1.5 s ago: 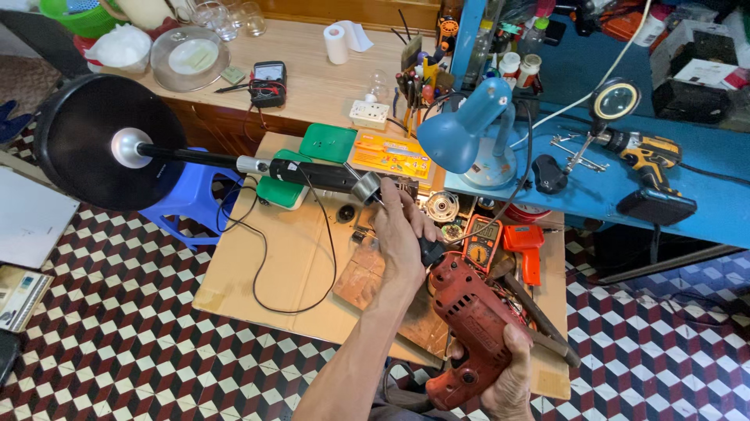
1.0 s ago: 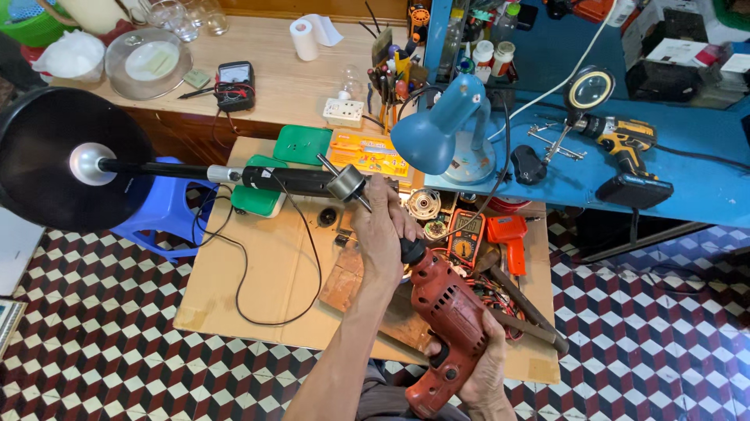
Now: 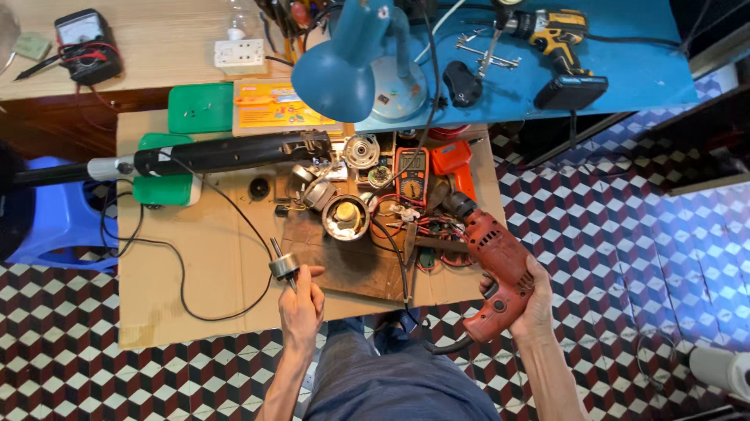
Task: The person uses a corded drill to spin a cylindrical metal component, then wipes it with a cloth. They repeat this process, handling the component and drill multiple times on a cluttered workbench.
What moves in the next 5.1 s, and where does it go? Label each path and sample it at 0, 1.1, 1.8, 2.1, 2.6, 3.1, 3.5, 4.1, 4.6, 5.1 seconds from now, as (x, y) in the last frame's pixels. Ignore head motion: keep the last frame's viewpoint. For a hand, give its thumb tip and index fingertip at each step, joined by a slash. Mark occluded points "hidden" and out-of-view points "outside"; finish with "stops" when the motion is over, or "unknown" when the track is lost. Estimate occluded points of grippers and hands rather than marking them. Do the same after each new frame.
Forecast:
red corded drill: (498, 257) (613, 296) (663, 191) (632, 164) (556, 184) (529, 195) (528, 211) hidden hidden hidden
cylindrical metal rotor with shaft: (284, 265) (415, 236) (433, 220) (446, 215) (479, 201) (492, 202) (471, 218) (387, 284) (344, 324) (375, 268)
left hand: (302, 269)/(323, 270) (430, 247)/(435, 264) (451, 229)/(457, 247) (465, 222)/(473, 236) (499, 208)/(506, 222) (511, 211)/(519, 226) (493, 226)/(504, 233) (399, 305)/(396, 307) (285, 344)/(298, 341) (290, 248)/(289, 238)
right hand: (533, 259)/(507, 247) (678, 303)/(654, 292) outside (747, 131)/(737, 119) (613, 146)/(606, 145) (535, 155)/(534, 159) (526, 162)/(523, 168) (392, 301)/(381, 282) (339, 343)/(343, 315) (368, 279)/(378, 263)

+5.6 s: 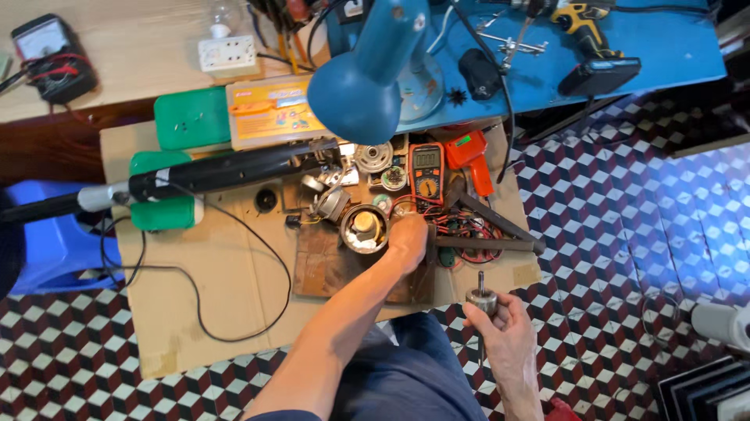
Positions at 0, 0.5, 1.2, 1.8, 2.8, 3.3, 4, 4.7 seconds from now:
cylindrical metal rotor with shaft: (480, 301) (493, 288) (424, 261) (376, 302) (385, 293) (397, 316) (406, 299) (394, 254)
small white cloth: (403, 210) (408, 218) (421, 240) (381, 281) (390, 270) (381, 305) (376, 278) (358, 251)
left hand: (413, 237)/(414, 231) (418, 218)/(416, 215) (398, 254)/(414, 241) (367, 281)/(384, 277) (379, 271)/(383, 275) (384, 300)/(388, 300) (365, 266)/(373, 266) (349, 251)/(359, 246)
right hand: (470, 307)/(482, 295) (481, 294)/(492, 283) (412, 279)/(430, 254) (388, 300)/(378, 296) (378, 313)/(405, 281) (410, 294)/(394, 312) (397, 316)/(425, 265) (379, 271)/(407, 238)

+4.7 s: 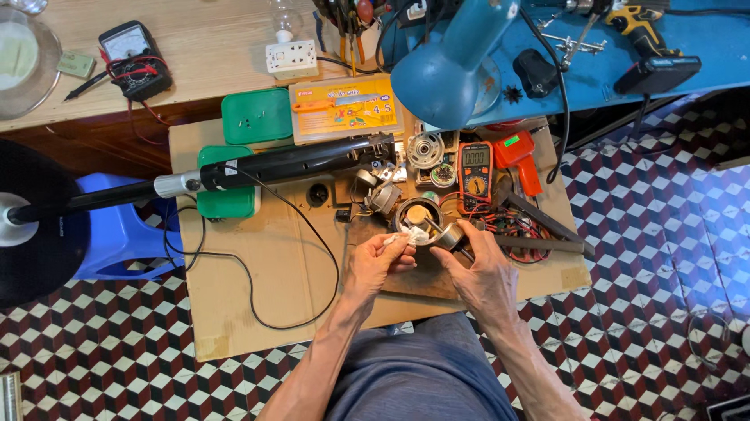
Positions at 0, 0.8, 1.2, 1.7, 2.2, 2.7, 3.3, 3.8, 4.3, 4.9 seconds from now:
cylindrical metal rotor with shaft: (449, 237) (439, 198) (449, 210) (456, 212) (412, 206) (393, 199) (395, 192) (408, 204) stops
small white cloth: (414, 236) (375, 237) (372, 230) (356, 194) stops
small dark star-shaped bushing: (512, 94) (512, 94) (512, 94) (512, 94) (512, 94) (485, 91) (482, 130) (440, 188) (436, 193) (437, 194)
left hand: (401, 239)/(406, 237) (373, 244)/(371, 242) (377, 234)/(374, 237) (352, 229)/(356, 234) (417, 199)/(417, 195) (405, 200)/(387, 186) (411, 196)/(393, 178) (424, 214)/(405, 186) stops
right hand: (435, 254)/(460, 222) (429, 214)/(446, 184) (441, 224)/(457, 199) (453, 215)/(456, 207) (473, 173)/(475, 167) (482, 103)/(489, 91) (488, 135)/(484, 132) (456, 191)/(444, 190) (448, 198)/(439, 197) (450, 200)/(440, 199)

